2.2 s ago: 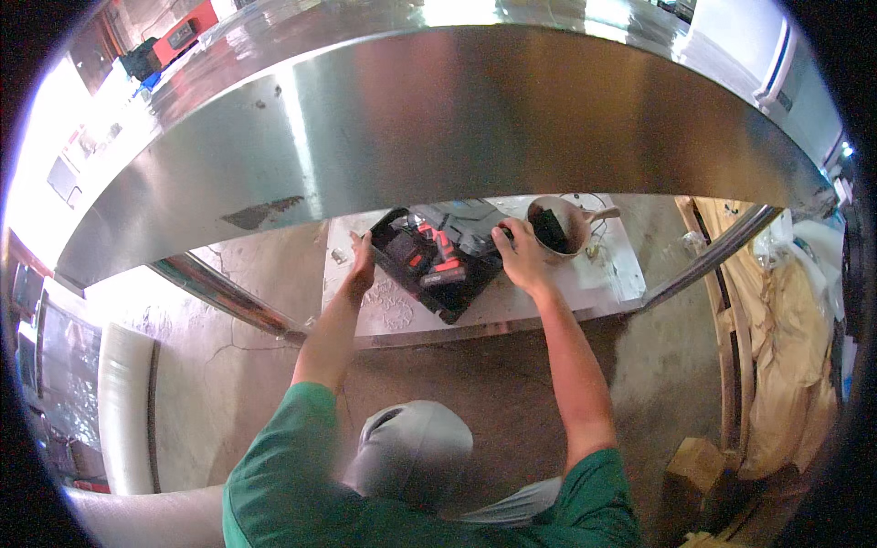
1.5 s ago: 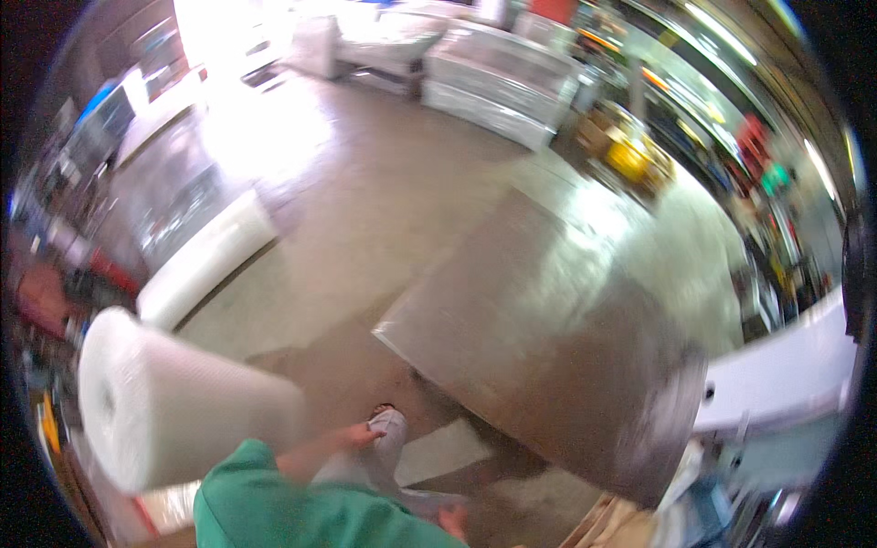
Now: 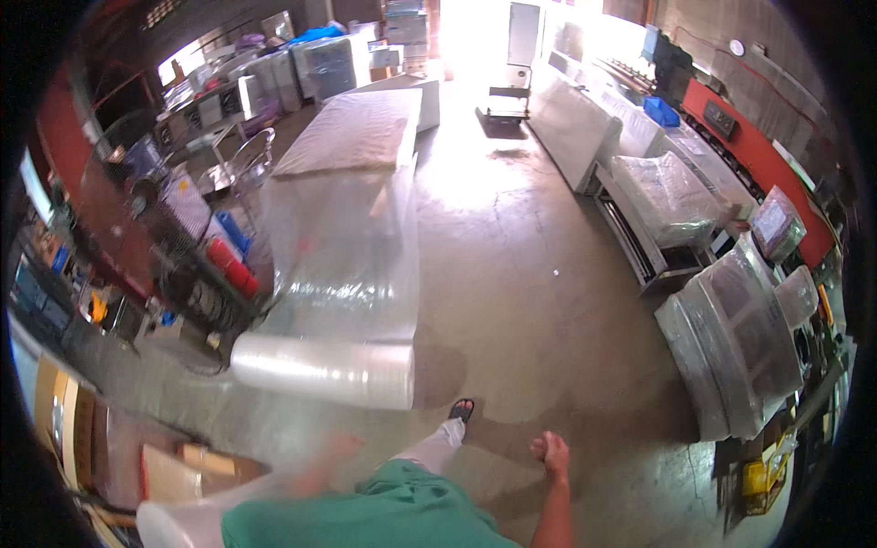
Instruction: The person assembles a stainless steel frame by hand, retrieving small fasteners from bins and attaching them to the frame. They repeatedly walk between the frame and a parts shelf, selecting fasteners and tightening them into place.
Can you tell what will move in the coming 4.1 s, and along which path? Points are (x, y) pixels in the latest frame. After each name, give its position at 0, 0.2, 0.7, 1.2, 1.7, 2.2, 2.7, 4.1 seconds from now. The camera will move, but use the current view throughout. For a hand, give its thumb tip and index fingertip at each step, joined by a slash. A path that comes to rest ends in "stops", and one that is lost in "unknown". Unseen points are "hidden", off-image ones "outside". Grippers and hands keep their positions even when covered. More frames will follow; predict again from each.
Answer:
stainless steel table frame: (408, 103) (408, 103) (408, 103) (408, 103) (408, 103) (408, 103) (408, 103) (394, 88)
left hand: (362, 439)/(355, 439) (433, 347)/(426, 351) (455, 261)/(449, 270) (439, 222)/(439, 231) (456, 122)/(454, 128) (451, 129)/(452, 134) (441, 93)/(436, 97) (422, 79)/(423, 80)
right hand: (546, 441)/(539, 444) (537, 452)/(527, 460) (543, 317)/(538, 324) (564, 181)/(563, 187) (531, 180)/(530, 185) (520, 101)/(520, 105) (507, 100)/(508, 104) (421, 68)/(423, 74)

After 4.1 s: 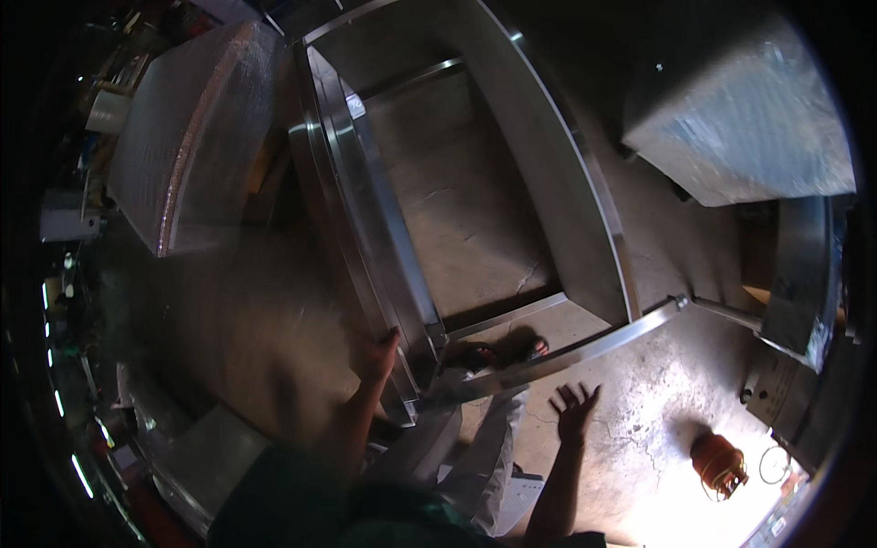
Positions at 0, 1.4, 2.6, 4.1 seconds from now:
stainless steel table frame: (459, 205) (433, 226) (377, 172) (377, 172)
left hand: (399, 331)/(345, 319) (314, 293)/(277, 273) (550, 399)/(528, 387) (563, 16)/(549, 30)
right hand: (600, 390)/(581, 382) (532, 363)/(505, 356) (666, 417)/(660, 413) (695, 117)/(690, 124)

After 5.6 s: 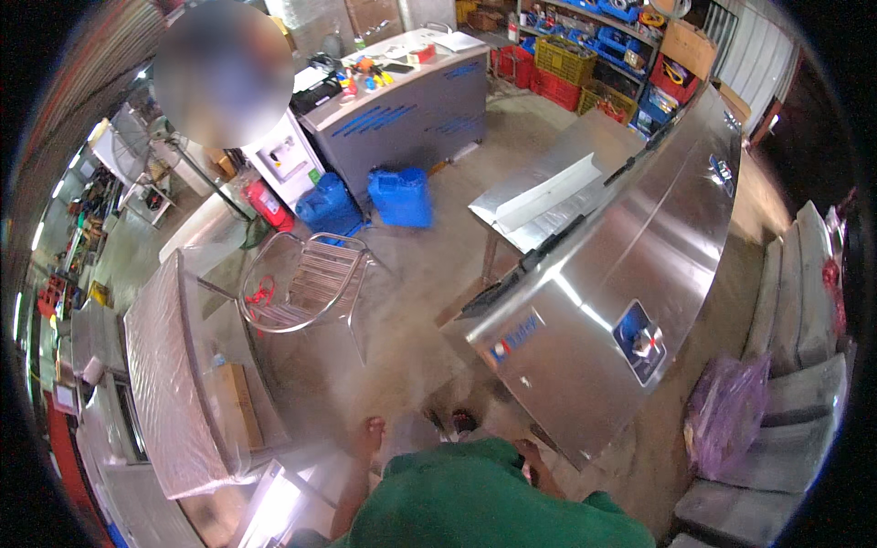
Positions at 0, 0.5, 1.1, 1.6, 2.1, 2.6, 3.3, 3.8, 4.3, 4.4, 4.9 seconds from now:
left hand: (379, 420)/(382, 420) (381, 274)/(380, 269) (392, 163)/(392, 164) (444, 119)/(442, 121) (521, 63)/(521, 65) (515, 73)/(512, 77) (548, 58)/(546, 62) (553, 56)/(552, 59) (563, 57)/(563, 61) (559, 60)/(559, 63) (559, 61)/(559, 66)
right hand: (519, 440)/(515, 442) (476, 440)/(474, 444) (457, 314)/(455, 320) (510, 202)/(508, 208) (524, 158)/(522, 165) (563, 130)/(561, 135) (583, 98)/(581, 103) (620, 78)/(616, 80) (635, 63)/(637, 71) (639, 63)/(637, 69) (644, 65)/(640, 68)

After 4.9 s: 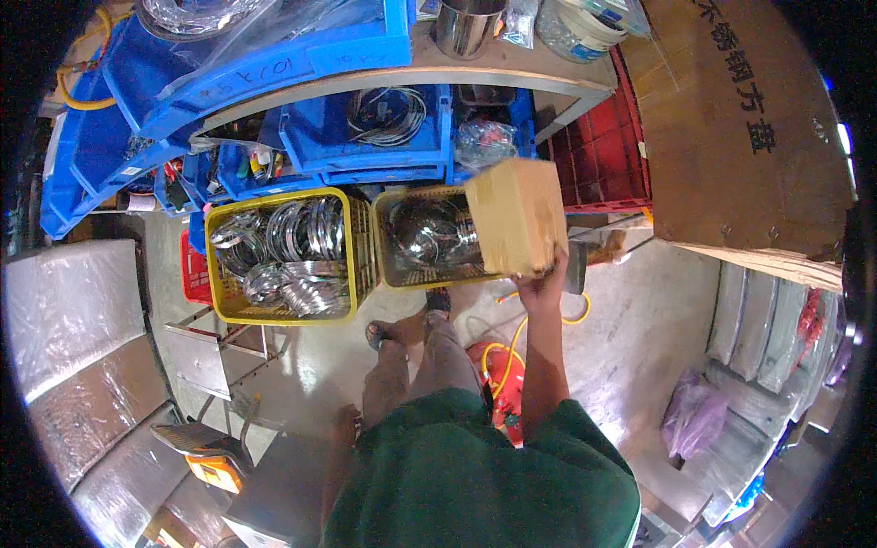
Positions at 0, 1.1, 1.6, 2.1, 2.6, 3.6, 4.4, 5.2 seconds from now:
small cardboard box: (517, 216) (513, 229) (487, 141) (500, 132) stops
left hand: (348, 409)/(353, 406) (350, 419)/(349, 413) (365, 420)/(362, 416) (369, 428)/(372, 425) (366, 429)/(367, 424) (382, 448)/(385, 441) (369, 432)/(374, 428) (383, 443)/(383, 436)
right hand: (560, 247)/(537, 233) (550, 260)/(534, 244) (505, 180)/(501, 178) (454, 353)/(453, 341) (509, 252)/(508, 257) (395, 98)/(392, 84) (385, 97)/(390, 84) (400, 104)/(406, 99)

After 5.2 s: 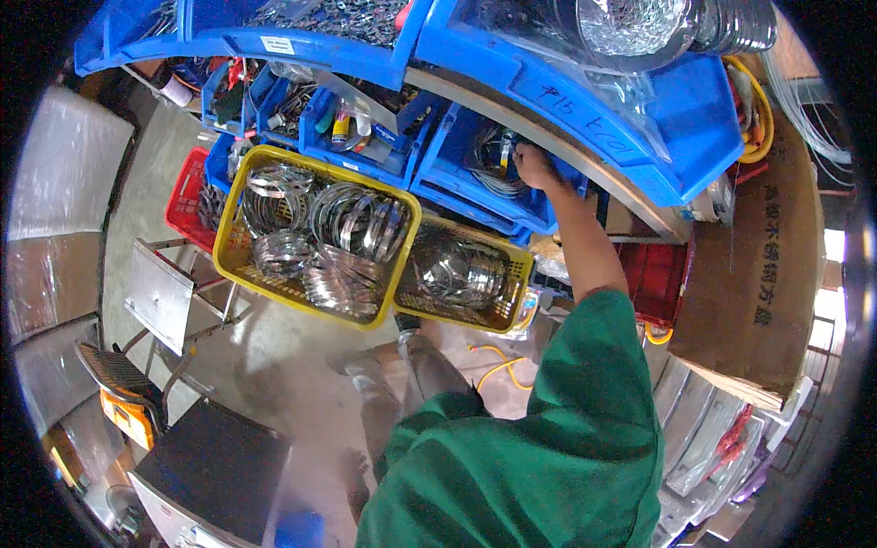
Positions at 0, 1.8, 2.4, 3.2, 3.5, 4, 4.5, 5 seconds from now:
small metal hex key: (506, 152) (367, 373) (246, 547) outside outside outside outside outside
left hand: (350, 455)/(348, 447) (351, 425)/(345, 402) outside outside outside outside outside outside
right hand: (512, 155)/(517, 153) (379, 303)/(324, 314) (232, 531)/(220, 522) outside outside outside outside outside

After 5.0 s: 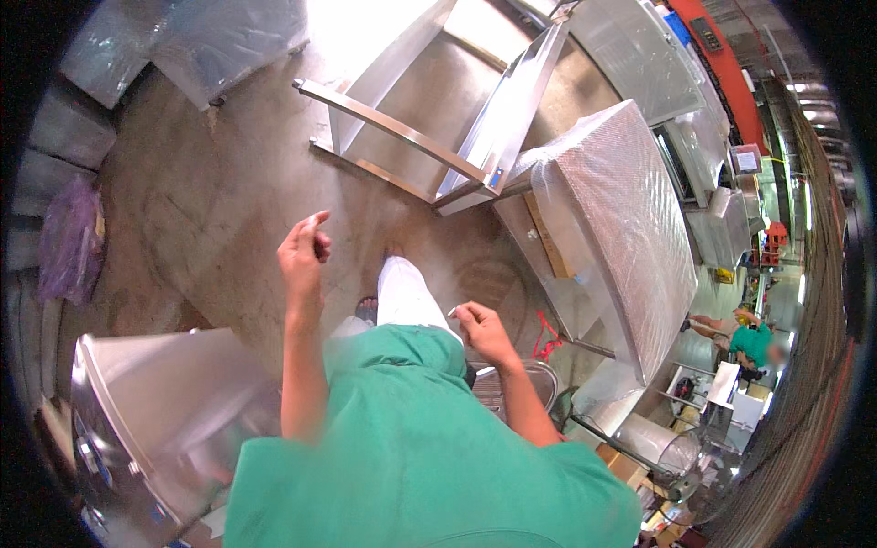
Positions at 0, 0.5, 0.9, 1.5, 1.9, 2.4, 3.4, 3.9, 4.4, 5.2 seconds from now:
stainless steel table frame: (438, 103) (438, 103) (438, 103) (424, 103) (425, 111) (421, 120) stops
small metal hex key: (454, 312) (483, 146) (388, 87) (338, 98) (346, 106) (404, 65) hidden hidden hidden hidden
left hand: (312, 222)/(327, 217) (327, 142)/(334, 147) (296, 99)/(298, 111) (297, 97)/(307, 105) (298, 94)/(312, 105) (289, 99)/(302, 108) (276, 99)/(289, 105) (278, 98)/(290, 105) stops
right hand: (460, 309)/(455, 316) (483, 144)/(485, 150) (390, 82)/(393, 86) (341, 92)/(345, 95) (346, 101)/(350, 106) (403, 62)/(407, 66) (492, 184)/(490, 190) (480, 197)/(482, 201) (484, 196)/(483, 202) (496, 193)/(499, 195)

